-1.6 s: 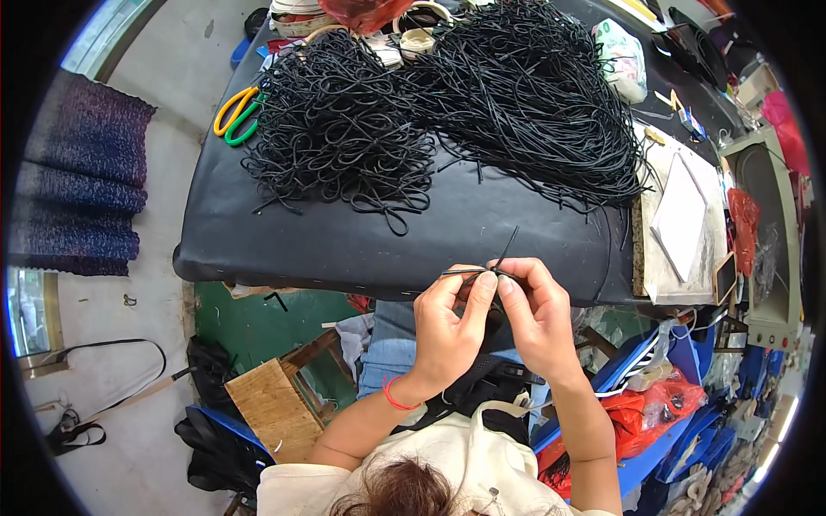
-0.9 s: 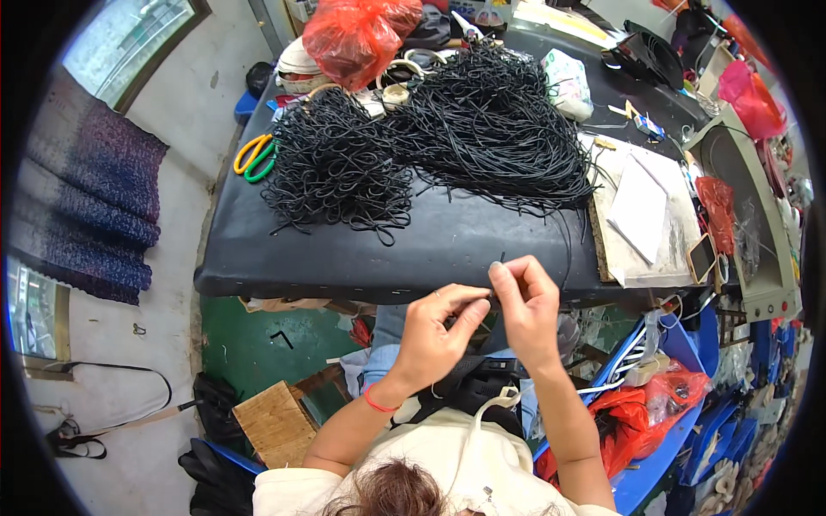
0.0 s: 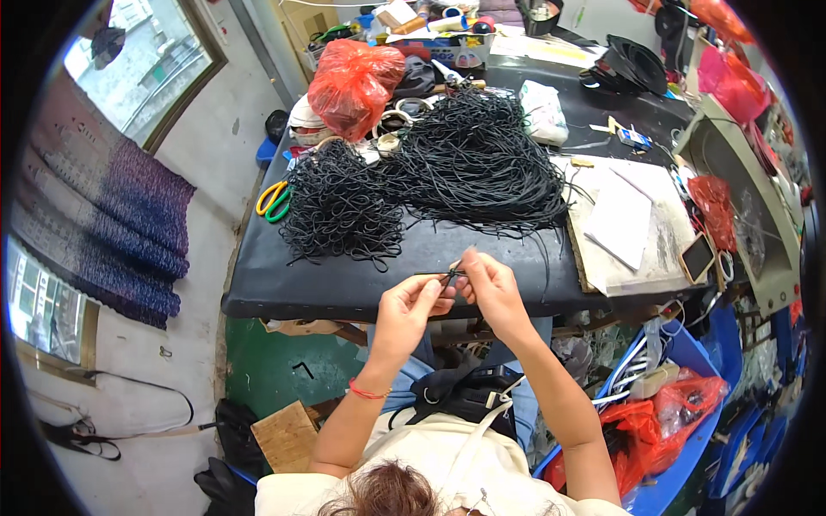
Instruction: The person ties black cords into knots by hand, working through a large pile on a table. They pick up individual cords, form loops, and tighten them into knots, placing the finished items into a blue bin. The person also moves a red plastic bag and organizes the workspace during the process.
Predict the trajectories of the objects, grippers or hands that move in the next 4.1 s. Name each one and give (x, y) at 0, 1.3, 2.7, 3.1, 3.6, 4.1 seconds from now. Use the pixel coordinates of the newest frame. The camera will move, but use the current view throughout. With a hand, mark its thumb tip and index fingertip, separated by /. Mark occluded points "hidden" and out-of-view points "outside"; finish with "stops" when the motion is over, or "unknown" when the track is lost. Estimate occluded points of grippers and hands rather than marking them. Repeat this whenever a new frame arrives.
blue plastic bin: hidden hidden (265, 459) (258, 424) (261, 418) (267, 410)
full red plastic bag: hidden hidden hidden hidden (271, 398) (261, 480)
left hand: (434, 282)/(447, 279) outside (343, 477)/(341, 474) (346, 463)/(352, 459) (235, 406)/(221, 405) (193, 486)/(186, 486)
right hand: (470, 254)/(459, 275) (387, 192)/(385, 186) (293, 416)/(282, 381) (335, 364)/(317, 357) (337, 366)/(318, 356) (330, 377)/(312, 359)

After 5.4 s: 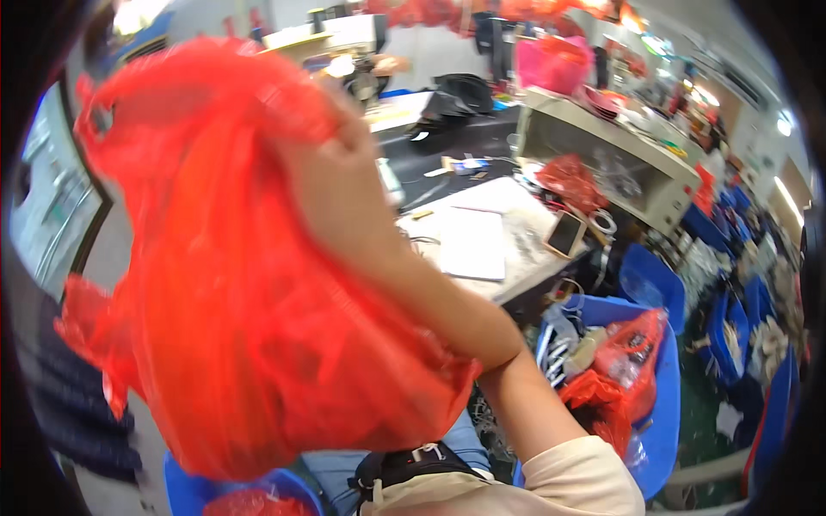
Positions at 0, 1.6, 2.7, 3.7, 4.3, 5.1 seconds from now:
blue plastic bin: (239, 497) (239, 497) outside outside outside outside
full red plastic bag: (265, 271) (539, 162) stops
flat red plastic bag: (256, 506) (256, 506) (256, 506) (256, 506) (256, 506) (190, 447)
left hand: (240, 393)/(237, 375) (310, 375)/(308, 377) outside outside outside (241, 456)/(217, 435)
right hand: (240, 143)/(225, 122) (550, 210)/(576, 178) (467, 218)/(467, 198) outside/(304, 513) outside/(329, 509) (227, 473)/(174, 436)

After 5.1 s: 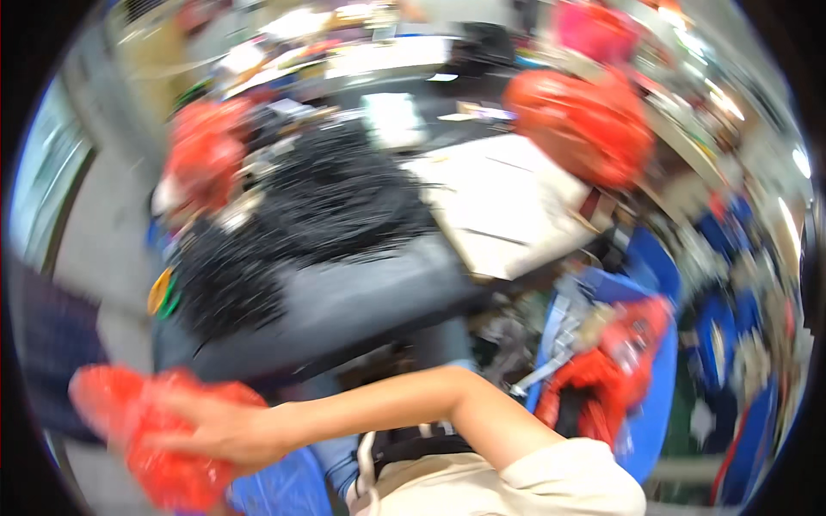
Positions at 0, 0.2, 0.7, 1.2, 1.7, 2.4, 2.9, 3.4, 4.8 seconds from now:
blue plastic bin: (277, 488) (277, 488) (277, 488) (277, 488) (277, 488) (251, 500) (255, 492) stops
flat red plastic bag: (174, 432) (317, 301) (567, 360) stops
bunch of knotted black cords: (226, 294) (226, 294) (226, 294) (218, 299) (220, 319) (212, 325) (211, 320) (190, 297) (241, 484)
left hand: (229, 434)/(203, 410) (243, 449)/(239, 400) (154, 337)/(144, 329) (196, 228)/(200, 237) (155, 373)/(137, 365) (270, 408)/(246, 428) (176, 288)/(179, 291) (182, 266)/(188, 259) (212, 494)/(221, 482)
right hand: (217, 474)/(153, 445) (368, 291)/(349, 238) (590, 284)/(614, 262) (235, 343)/(236, 265) (246, 339)/(238, 270) (242, 343)/(231, 275) (236, 351)/(215, 273) (221, 322)/(191, 267) (247, 499)/(234, 481)

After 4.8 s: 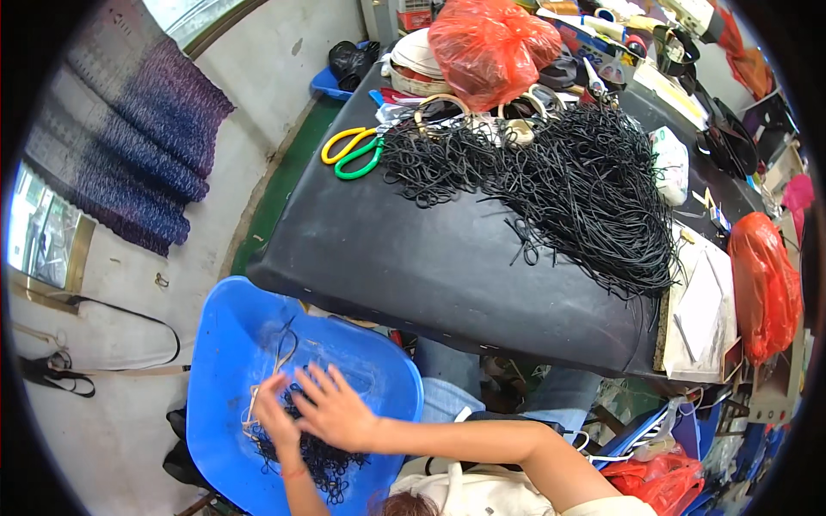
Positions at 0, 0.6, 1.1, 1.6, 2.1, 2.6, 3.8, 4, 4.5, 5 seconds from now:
bunch of knotted black cords: (436, 165) (434, 167) (343, 291) hidden hidden hidden hidden hidden hidden hidden
black cord bow: (524, 243) (524, 243) (524, 243) (527, 242) (509, 253) (484, 265) (521, 365) (548, 370) (545, 340) (563, 301)
black cord bow: hidden hidden (404, 143) (404, 143) (395, 142) (388, 141) (347, 343) (344, 366) stops
tangled beige strips: (256, 402) (256, 402) (256, 402) (256, 402) (256, 402) (256, 402) (256, 402) (256, 402) (256, 402) (265, 388)
left hand: (264, 390)/(281, 377) (423, 204)/(418, 119) (350, 317)/(340, 259) (323, 293)/(314, 266) (406, 112)/(409, 100) (387, 146)/(382, 133) (476, 374)/(486, 351) (533, 378)/(536, 366) (385, 354)/(381, 341) (250, 393)/(244, 422)
right hand: (306, 416)/(303, 390) (444, 210)/(443, 126) (368, 305)/(343, 257) (505, 249)/(520, 239) (513, 269)/(518, 241) (490, 268)/(492, 262) (537, 368)/(537, 359) (560, 374)/(563, 363) (569, 340)/(568, 332) (582, 301)/(583, 304)

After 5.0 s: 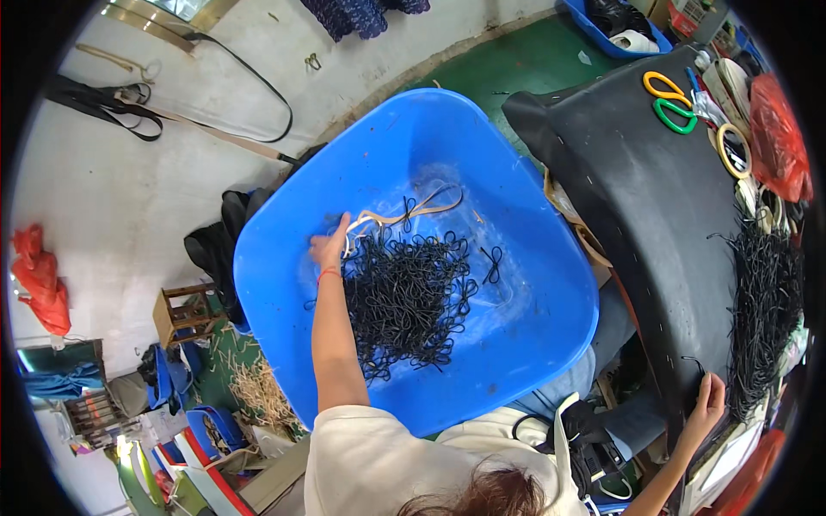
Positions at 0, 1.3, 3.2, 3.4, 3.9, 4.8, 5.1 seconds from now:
black cord bow: (697, 365) (686, 379) (683, 404) (679, 399) (686, 408) (679, 406) (672, 415)
tangled beige strips: (368, 223) (672, 90) hidden hidden hidden hidden hidden
left hand: (348, 218)/(313, 242) (696, 198)/(710, 175) (679, 399)/(678, 402) (676, 394)/(674, 399) (685, 412)/(690, 402) (672, 413)/(682, 395) (661, 423)/(685, 400)
right hand: (708, 378)/(704, 380) (697, 394)/(701, 385) (679, 418)/(694, 407) (676, 422)/(690, 409) (680, 419)/(688, 411) (683, 410)/(688, 407) (683, 410)/(675, 412)

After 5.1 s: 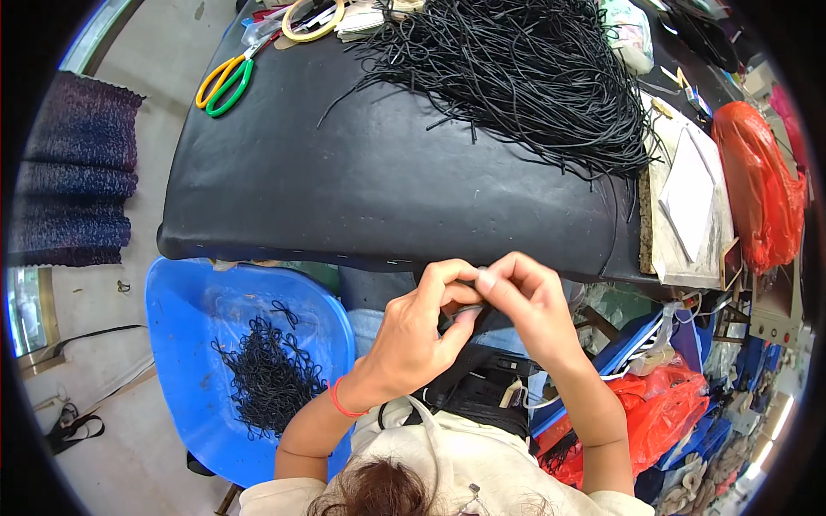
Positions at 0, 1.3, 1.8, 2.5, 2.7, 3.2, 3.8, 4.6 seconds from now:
black cord bow: (475, 297) (492, 305) (484, 287) (457, 273) (475, 293) (467, 269) (495, 292) (486, 279)
left hand: (473, 314)/(468, 269) (486, 322)/(486, 317) (473, 300)/(481, 300) (453, 267)/(469, 257) (477, 291)/(491, 294) (458, 273)/(471, 258) (484, 298)/(487, 282) (468, 284)/(478, 267)
right hand: (482, 279)/(484, 286) (501, 271)/(501, 286) (503, 282)/(495, 272) (513, 283)/(507, 275) (491, 272)/(478, 264) (528, 242)/(506, 252) (496, 259)/(500, 264) (507, 274)/(498, 275)

